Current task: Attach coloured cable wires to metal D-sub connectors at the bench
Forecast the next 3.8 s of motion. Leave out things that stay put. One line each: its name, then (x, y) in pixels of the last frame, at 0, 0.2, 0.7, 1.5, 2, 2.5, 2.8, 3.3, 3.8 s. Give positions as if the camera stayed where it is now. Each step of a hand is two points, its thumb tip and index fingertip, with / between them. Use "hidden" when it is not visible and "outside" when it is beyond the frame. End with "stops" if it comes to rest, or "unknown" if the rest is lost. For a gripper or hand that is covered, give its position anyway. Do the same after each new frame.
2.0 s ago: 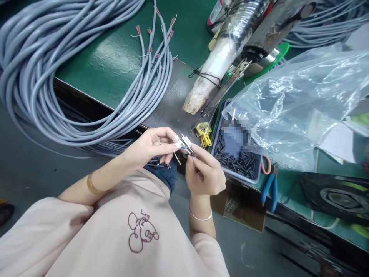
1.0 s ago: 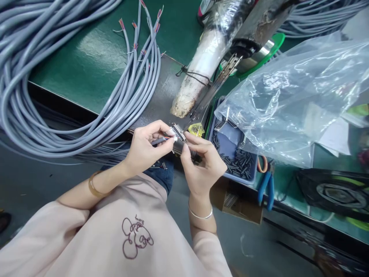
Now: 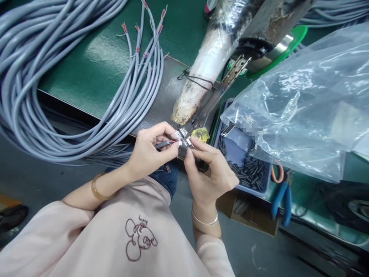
metal D-sub connector: (185, 138) (184, 140) (177, 145) (181, 135) (183, 135) (184, 137) (184, 135) (182, 139) (180, 141)
grey cable with coloured wires: (164, 145) (164, 146) (157, 153) (163, 145) (164, 147) (165, 148) (164, 146) (163, 147) (160, 149)
left hand: (180, 144)/(175, 143) (178, 147)/(176, 145) (177, 157)/(173, 157) (173, 140)/(177, 146) (175, 143)/(177, 146) (175, 143)/(177, 147) (175, 141)/(178, 144) (174, 144)/(177, 147) (170, 146)/(173, 151)

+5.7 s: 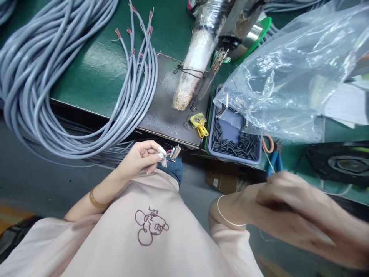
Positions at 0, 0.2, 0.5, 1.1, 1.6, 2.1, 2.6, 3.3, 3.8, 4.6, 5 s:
metal D-sub connector: (175, 152) (172, 144) (192, 141) (189, 140) (191, 140) (192, 139) (189, 140) (189, 141) (190, 144) (185, 138) (182, 133)
grey cable with coloured wires: (157, 155) (155, 148) (169, 145) (170, 143) (172, 144) (168, 148) (166, 150) (166, 150) (165, 155) (167, 147) (166, 141)
small black sleeve: hidden hidden hidden (231, 129) (203, 142) (198, 139) (191, 143) (187, 146) (177, 154) hidden hidden
left hand: (167, 156)/(162, 157) (163, 150)/(157, 150) (188, 150)/(179, 144) (188, 147)/(178, 142) (191, 148)/(182, 146) (186, 150)/(181, 148) (179, 152)/(178, 148) (180, 150)/(179, 151) (174, 159)/(180, 154) (177, 144)/(177, 145) (175, 138)/(174, 141)

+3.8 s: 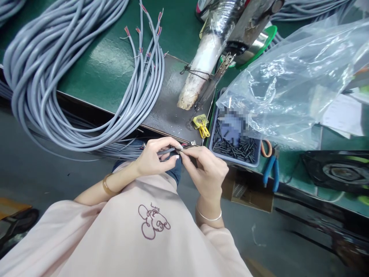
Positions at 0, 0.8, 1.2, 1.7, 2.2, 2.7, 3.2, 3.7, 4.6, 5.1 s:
metal D-sub connector: (192, 143) (187, 137) (185, 132) (184, 130) (183, 131) (186, 131) (185, 130) (187, 123) (189, 134) (186, 129)
grey cable with coloured wires: (167, 152) (169, 145) (169, 139) (171, 140) (170, 141) (168, 138) (168, 137) (171, 130) (170, 136) (166, 133)
left hand: (176, 157)/(182, 153) (179, 142)/(179, 144) (178, 137)/(177, 139) (176, 137)/(181, 141) (178, 138)/(181, 141) (181, 135)/(176, 136) (184, 139)/(177, 138) (183, 130)/(180, 131) (187, 140)/(180, 140) (184, 135)/(175, 136)
right hand: (183, 153)/(180, 156) (194, 144)/(189, 142) (212, 145)/(217, 137) (189, 139)/(188, 144) (190, 141)/(189, 147) (209, 141)/(210, 139) (191, 138)/(191, 142) (194, 131)/(193, 137) (223, 139)/(215, 140) (208, 156)/(200, 157)

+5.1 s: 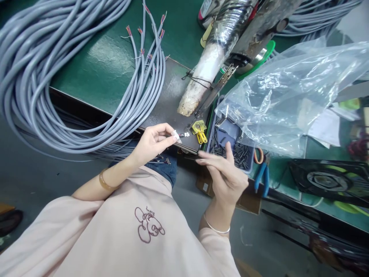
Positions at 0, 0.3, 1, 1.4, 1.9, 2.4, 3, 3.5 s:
metal D-sub connector: (185, 135) (185, 136) (186, 130) (188, 125) stops
grey cable with coloured wires: (165, 138) (166, 142) (171, 134) (172, 130) stops
left hand: (184, 141)/(174, 141) (182, 142)/(177, 143) (186, 140)/(176, 138) (184, 133)/(178, 132) stops
right hand: (206, 162)/(198, 163) (216, 160)/(224, 149) (193, 148)/(192, 157) (194, 144)/(196, 152) (194, 142)/(196, 148) (191, 138)/(193, 145) (191, 134)/(192, 139) (191, 133)/(192, 139)

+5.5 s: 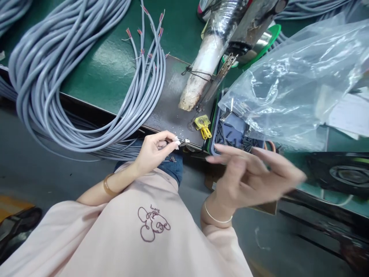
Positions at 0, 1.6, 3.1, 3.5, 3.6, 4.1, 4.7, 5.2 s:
metal D-sub connector: (186, 142) (189, 127) hidden hidden hidden hidden hidden hidden
grey cable with coloured wires: (165, 145) (172, 133) hidden hidden hidden hidden hidden hidden
grey cable with coloured wires: hidden hidden hidden hidden hidden (146, 106) (120, 60) (199, 148)
left hand: (181, 145)/(177, 145) (185, 132)/(185, 134) unknown
right hand: (230, 163)/(235, 153) (193, 136)/(193, 143) (249, 110)/(237, 104) (270, 112)/(257, 111) (289, 120)/(285, 107) (241, 123)/(243, 128) (283, 132)/(285, 137) (221, 148)/(219, 140)

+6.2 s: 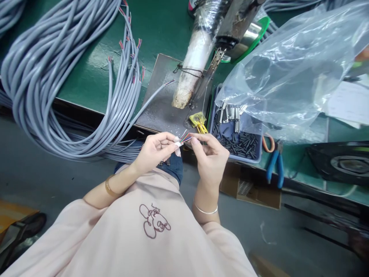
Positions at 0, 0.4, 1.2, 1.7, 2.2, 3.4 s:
grey cable with coloured wires: (173, 145) (172, 147) (169, 153) (169, 151) (169, 152) (170, 149)
left hand: (187, 146)/(178, 144) (185, 149)/(179, 147) (182, 146)/(175, 157) (182, 145)/(177, 146) stops
right hand: (191, 139)/(188, 137) (187, 140)/(184, 142) (189, 140)/(187, 139) (187, 152)/(185, 160) (182, 145)/(183, 150) (184, 146)/(181, 154)

